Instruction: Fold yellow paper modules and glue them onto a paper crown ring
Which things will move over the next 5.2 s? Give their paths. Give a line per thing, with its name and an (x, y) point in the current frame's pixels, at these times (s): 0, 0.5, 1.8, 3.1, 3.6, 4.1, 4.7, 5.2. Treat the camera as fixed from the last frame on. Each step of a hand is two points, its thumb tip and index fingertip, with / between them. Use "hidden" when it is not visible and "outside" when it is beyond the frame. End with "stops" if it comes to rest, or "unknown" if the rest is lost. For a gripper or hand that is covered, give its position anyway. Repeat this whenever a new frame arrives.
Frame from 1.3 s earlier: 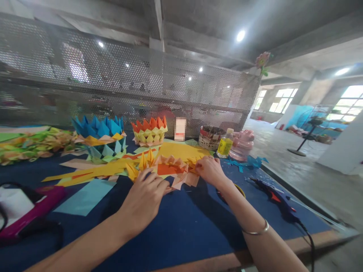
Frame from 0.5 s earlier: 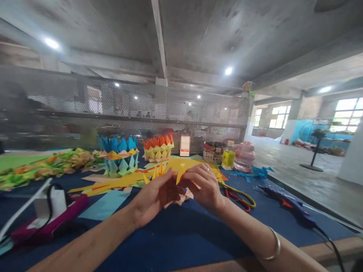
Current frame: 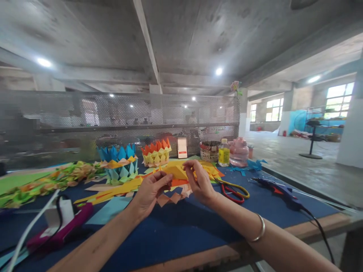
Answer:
folded yellow paper module: (176, 173) (173, 174) (173, 174) (173, 176) (173, 178) (170, 182) stops
left hand: (175, 175)/(170, 178) (176, 175)/(174, 175) (177, 179)/(176, 178) (174, 180)/(175, 179) (173, 175)/(173, 176) (170, 173)/(169, 177) (170, 172)/(168, 175) (165, 169)/(165, 175)
right hand: (188, 169)/(183, 169) (178, 174)/(177, 173) (175, 178)/(178, 183) (175, 181)/(176, 183) (173, 187)/(179, 190) (172, 190)/(178, 193) stops

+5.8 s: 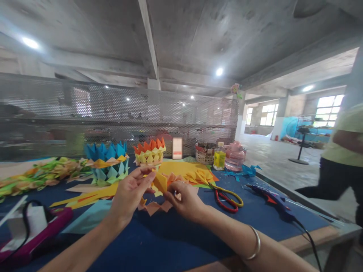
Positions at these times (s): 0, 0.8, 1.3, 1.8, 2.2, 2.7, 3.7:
folded yellow paper module: (161, 183) (160, 185) (161, 190) (159, 191) (158, 190) (154, 184) (153, 183)
blue hot glue gun: (273, 200) (273, 200) (272, 196) (269, 182) (228, 165) (183, 180) (178, 187)
left hand: (158, 173)/(156, 171) (161, 181)/(157, 181) (163, 184)/(161, 187) (161, 184)/(158, 186) (160, 184)/(156, 191) (155, 174)/(152, 184) (155, 174)/(154, 182)
right hand: (164, 194)/(169, 199) (163, 197)/(165, 197) (276, 201)/(294, 215) (270, 196)/(275, 198) (224, 173)/(220, 176) (180, 194)/(174, 190) (178, 200)/(177, 200)

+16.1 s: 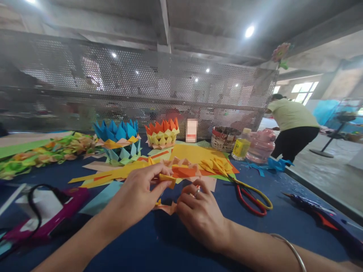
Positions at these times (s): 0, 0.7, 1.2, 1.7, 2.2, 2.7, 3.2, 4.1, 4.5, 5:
folded yellow paper module: (167, 180) (170, 195) (170, 196) (170, 196) (169, 192) (169, 192) stops
peach paper crown ring: (176, 187) (178, 182) (178, 183) (178, 184) (179, 183) (179, 183) (180, 185) (177, 195) stops
left hand: (172, 180)/(172, 179) (171, 193)/(169, 201) (169, 197)/(166, 202) (173, 200)/(166, 203) (178, 195)/(166, 203) (177, 196)/(169, 205) (179, 196)/(173, 204) (168, 200)/(167, 201) (167, 201)/(165, 201) (170, 202)/(169, 199)
right hand: (178, 204)/(179, 215) (176, 206)/(181, 217) (177, 205)/(181, 216) (172, 206)/(180, 212) (172, 205)/(181, 211) (171, 205)/(178, 204) (172, 203)/(181, 211) (170, 203)/(177, 208) (171, 203)/(176, 206) (173, 201)/(177, 206)

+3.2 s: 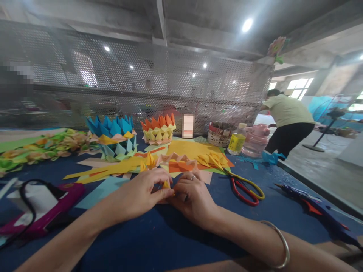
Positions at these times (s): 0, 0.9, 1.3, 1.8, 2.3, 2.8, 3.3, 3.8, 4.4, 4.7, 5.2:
folded yellow paper module: (166, 186) (167, 189) (165, 188) (167, 187) (166, 185) (165, 187) (163, 190) (152, 184) hidden hidden hidden
peach paper crown ring: (175, 177) (173, 186) (172, 189) (174, 189) (173, 189) (173, 190) (172, 191) (167, 188) (178, 197) stops
folded yellow paper module: hidden hidden hidden hidden hidden hidden hidden hidden hidden (212, 161) (199, 151)
left hand: (174, 188)/(169, 195) (165, 192)/(163, 193) (163, 193)/(161, 194) (166, 194)/(165, 192) (164, 190)/(165, 191) (164, 194)/(167, 190) (161, 203)/(163, 193) (157, 188)/(168, 165) (174, 185)/(167, 195) (174, 183)/(171, 192) (175, 180)/(174, 183)
right hand: (168, 195)/(177, 202) (166, 195)/(173, 200) (168, 195)/(172, 198) (169, 193)/(173, 198) (168, 198)/(173, 200) (168, 208)/(172, 195) (183, 211)/(179, 193) (176, 205)/(177, 191) (213, 154)/(209, 155) (213, 161)/(215, 161) (202, 155)/(201, 158)

